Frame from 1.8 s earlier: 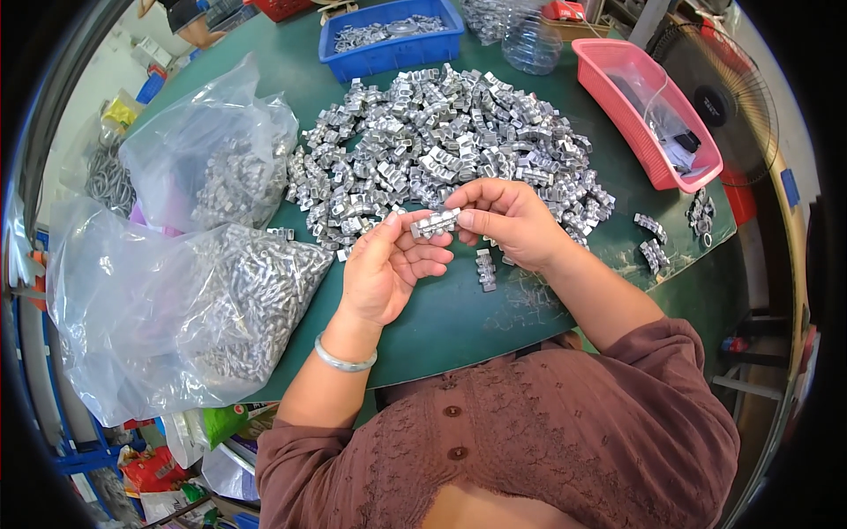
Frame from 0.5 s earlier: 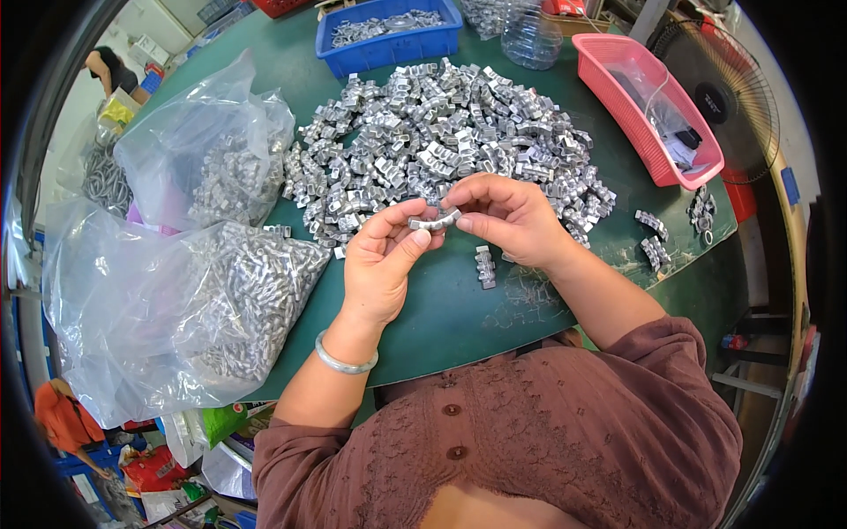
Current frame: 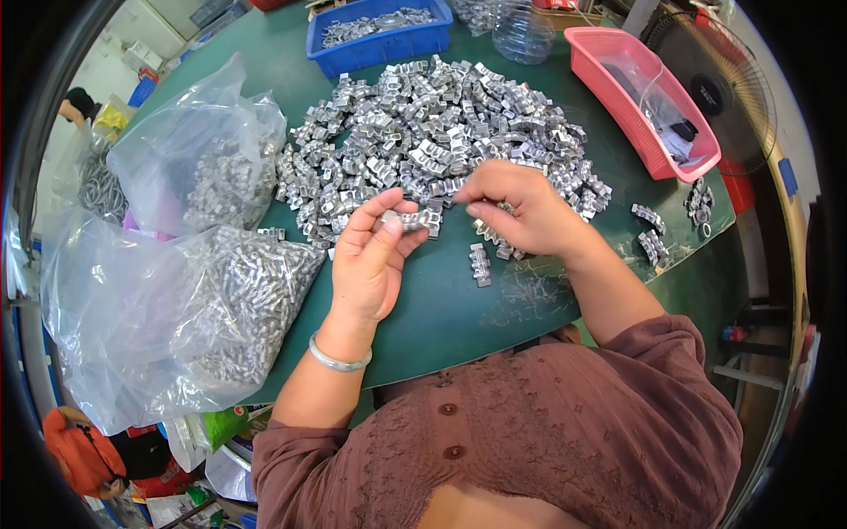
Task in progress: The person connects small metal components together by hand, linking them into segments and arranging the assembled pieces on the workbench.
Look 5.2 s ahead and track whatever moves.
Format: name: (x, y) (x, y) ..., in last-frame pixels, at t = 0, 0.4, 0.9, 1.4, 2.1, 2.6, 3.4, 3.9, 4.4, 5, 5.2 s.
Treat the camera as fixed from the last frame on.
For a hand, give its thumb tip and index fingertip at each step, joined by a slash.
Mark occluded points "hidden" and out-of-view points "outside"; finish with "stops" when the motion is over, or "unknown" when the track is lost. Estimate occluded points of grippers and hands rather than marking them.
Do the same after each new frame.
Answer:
silver ribbed metal link: (409, 220) (400, 251) (414, 276) (406, 264) (412, 265) (404, 255) (412, 271) (402, 268) (409, 275) (402, 270) (401, 270)
silver ribbed metal link: (480, 264) (474, 267) (448, 255) (435, 226) (432, 226) (414, 225) hidden hidden hidden hidden hidden
silver ribbed metal link: hidden hidden hidden hidden hidden hidden (446, 205) (437, 236) (442, 218) (438, 213) (435, 213)
left hand: (396, 222)/(397, 194) (390, 220)/(407, 204) (419, 230)/(437, 235) (395, 220)/(423, 215) (405, 222)/(426, 214) (390, 218)/(413, 214) (410, 223)/(422, 216) (405, 219)/(415, 229) (419, 226)/(427, 238) (414, 225)/(416, 225) (410, 223)/(413, 223)
right hand: (478, 217)/(465, 199) (491, 263)/(468, 255) (466, 247)/(432, 230) (464, 221)/(451, 214) (465, 230)/(454, 219) (479, 199)/(470, 187) (471, 201)/(461, 197) (455, 233)/(437, 216) (460, 209)/(441, 196) stops

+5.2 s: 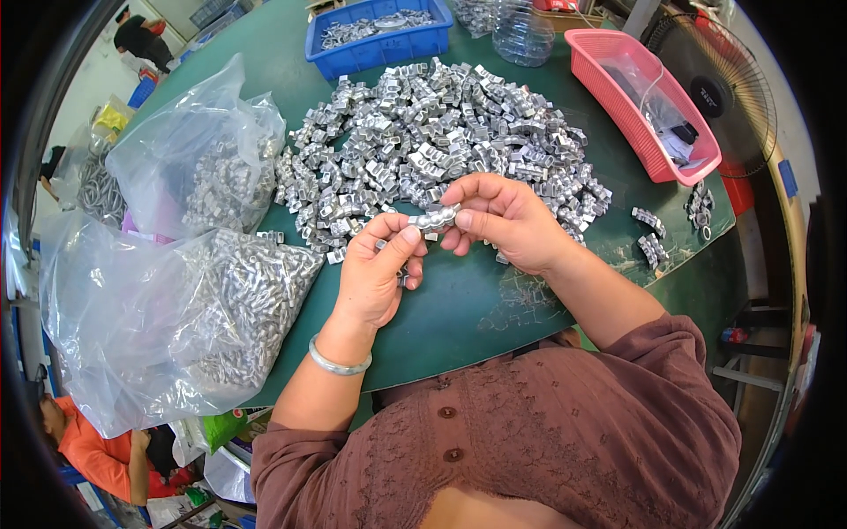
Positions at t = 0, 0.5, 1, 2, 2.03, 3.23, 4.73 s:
silver ribbed metal link: (435, 218) (435, 219) (435, 221) (439, 224) (440, 223) hidden (631, 235)
right hand: (461, 215)/(445, 201) (461, 212)/(444, 205) (461, 216)/(442, 207) (455, 224)/(444, 219) (455, 224)/(444, 218) (604, 241)/(615, 227) (458, 222)/(443, 220)

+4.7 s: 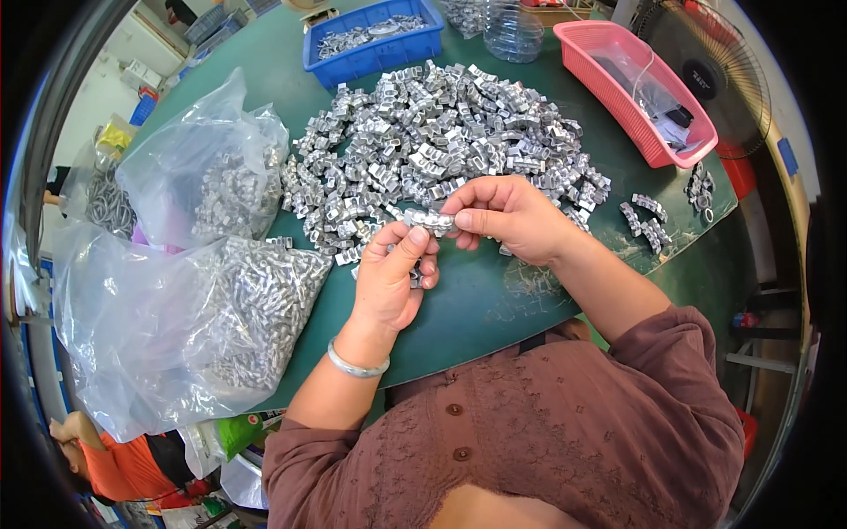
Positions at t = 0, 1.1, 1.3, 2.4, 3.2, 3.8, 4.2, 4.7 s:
silver ribbed metal link: (429, 221) (435, 218) (438, 224) (422, 241) hidden hidden hidden hidden
left hand: (412, 227)/(420, 235) (402, 222)/(433, 228) (413, 225)/(434, 215) (398, 226)/(414, 221) (428, 232)/(439, 224) (408, 223)/(430, 230) (413, 225)/(431, 232) (424, 234)/(420, 209)
right hand: (460, 216)/(446, 215) (466, 214)/(453, 210) (464, 226)/(450, 209) (492, 209)/(488, 197) (472, 198)/(457, 198) (476, 201)/(461, 198) (472, 210)/(458, 202) (475, 227)/(457, 195)

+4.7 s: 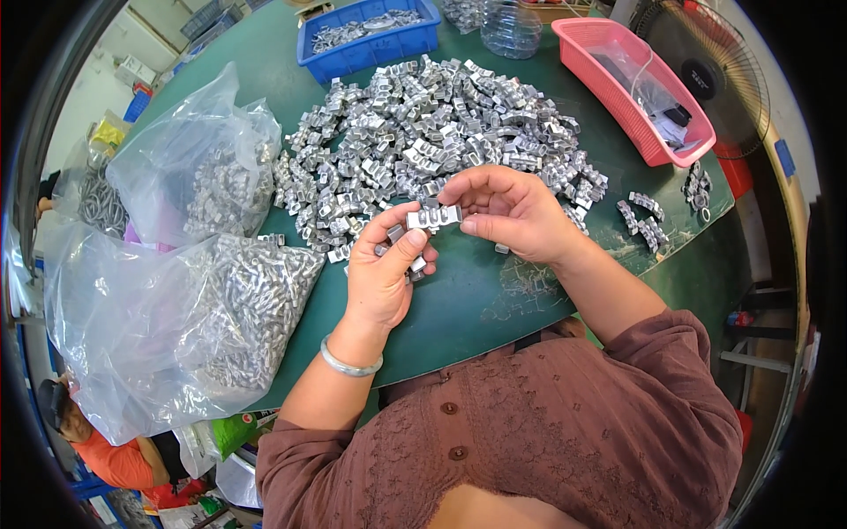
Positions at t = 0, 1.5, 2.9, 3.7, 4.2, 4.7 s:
silver ribbed metal link: (416, 266) (417, 267) (414, 267) (417, 274) (428, 294) (435, 287)
silver ribbed metal link: hidden (452, 181) (441, 204) (438, 226) (459, 248) (624, 234)
left hand: (418, 232)/(413, 206) (411, 227)/(422, 210) (405, 227)/(416, 211) (415, 233)/(423, 229) (428, 249)/(439, 246) (441, 247)/(452, 247)
right hand: (470, 225)/(451, 192) (476, 179)/(463, 161) (467, 201)/(450, 187) (465, 213)/(450, 214) (479, 264)/(469, 239) (631, 253)/(637, 236)

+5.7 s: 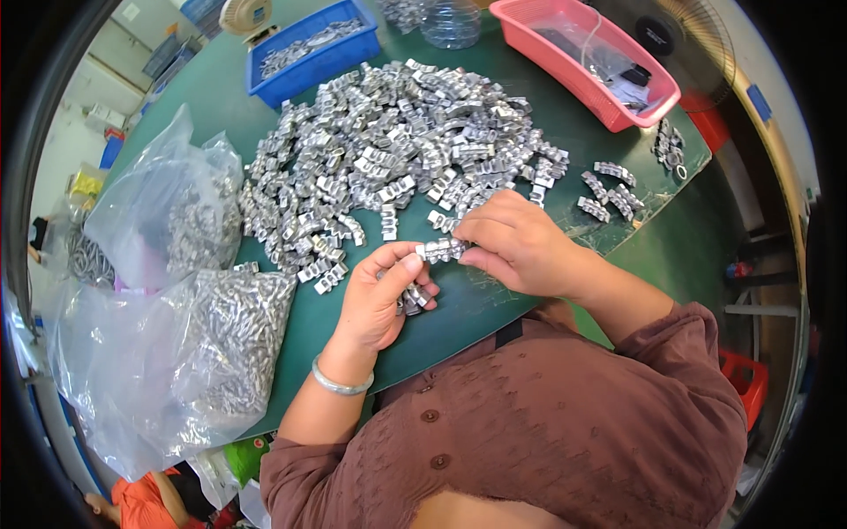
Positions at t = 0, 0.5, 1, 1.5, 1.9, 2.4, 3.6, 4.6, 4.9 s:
silver ribbed metal link: (413, 299) (391, 288) (393, 289) (397, 291) hidden hidden hidden hidden hidden
silver ribbed metal link: (441, 250) (414, 238) (414, 238) (410, 243) (413, 240) (415, 242) (403, 245) (394, 259) (399, 259)
left hand: (408, 253)/(421, 247) (381, 244)/(396, 246) (377, 243)/(396, 249) (392, 247)/(404, 244) (406, 262)/(397, 227) (408, 265)/(397, 228) (395, 255)/(393, 225) (395, 270)/(405, 241) (394, 269)/(407, 240)
right hand: (471, 257)/(466, 234) (443, 242)/(427, 224) (442, 230)/(427, 222) (442, 241)/(428, 228) (446, 245)/(424, 198) (447, 241)/(426, 202) (438, 256)/(426, 239) (435, 279)/(415, 267) (436, 284)/(417, 272)

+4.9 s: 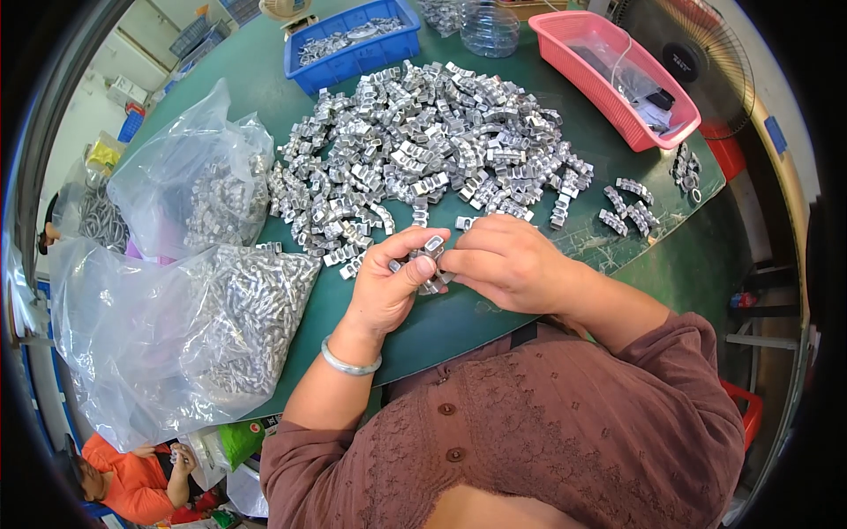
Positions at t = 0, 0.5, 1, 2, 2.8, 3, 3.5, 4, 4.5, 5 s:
silver ribbed metal link: hidden (409, 297) (408, 295) (409, 293) (413, 277) (408, 272) (232, 231) hidden hidden hidden
silver ribbed metal link: (433, 250) (434, 277) (438, 267) (440, 272) (665, 169) hidden hidden hidden hidden hidden
left hand: (428, 258)/(441, 233) (417, 258)/(448, 252) (410, 247)/(443, 246) (413, 246)/(445, 253) (409, 243)/(437, 248) (399, 237)/(428, 237) (219, 195)/(227, 173) (129, 130)/(129, 119) (211, 72)/(203, 67) (454, 218)/(462, 197)
right hand: (465, 278)/(450, 264) (460, 276)/(433, 237) (457, 272)/(449, 247) (461, 282)/(462, 255) (661, 181)/(667, 169) (663, 181)/(659, 170) (652, 181)/(648, 164) (645, 202)/(646, 184) (532, 200)/(517, 189) (499, 194)/(481, 168)

